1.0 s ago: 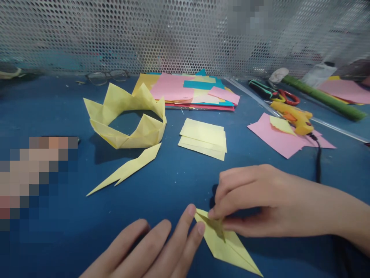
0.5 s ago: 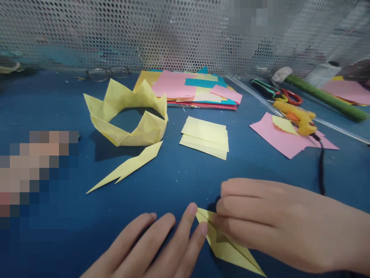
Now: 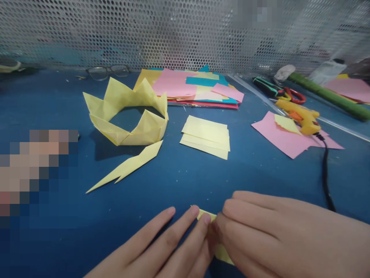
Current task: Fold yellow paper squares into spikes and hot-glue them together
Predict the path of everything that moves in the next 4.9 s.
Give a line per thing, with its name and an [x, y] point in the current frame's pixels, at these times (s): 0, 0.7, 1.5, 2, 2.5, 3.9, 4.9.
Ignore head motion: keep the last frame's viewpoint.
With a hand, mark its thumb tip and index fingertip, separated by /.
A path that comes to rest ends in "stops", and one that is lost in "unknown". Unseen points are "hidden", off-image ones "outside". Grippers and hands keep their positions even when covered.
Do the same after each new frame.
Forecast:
partly folded yellow paper: [222, 246] [232, 244] [231, 243] [220, 228] [213, 230] [204, 223] [196, 222]
right hand: [227, 236]/[220, 253] [207, 214]/[196, 210] outside/[193, 198] [222, 202]/[206, 204] [214, 220]/[214, 233] [206, 254]/[229, 234] [200, 225]/[218, 232]

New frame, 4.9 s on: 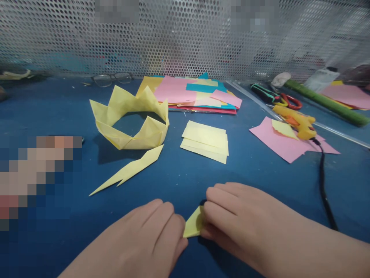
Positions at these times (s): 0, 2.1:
left hand: [193, 233]/[185, 225] [175, 226]/[173, 238]

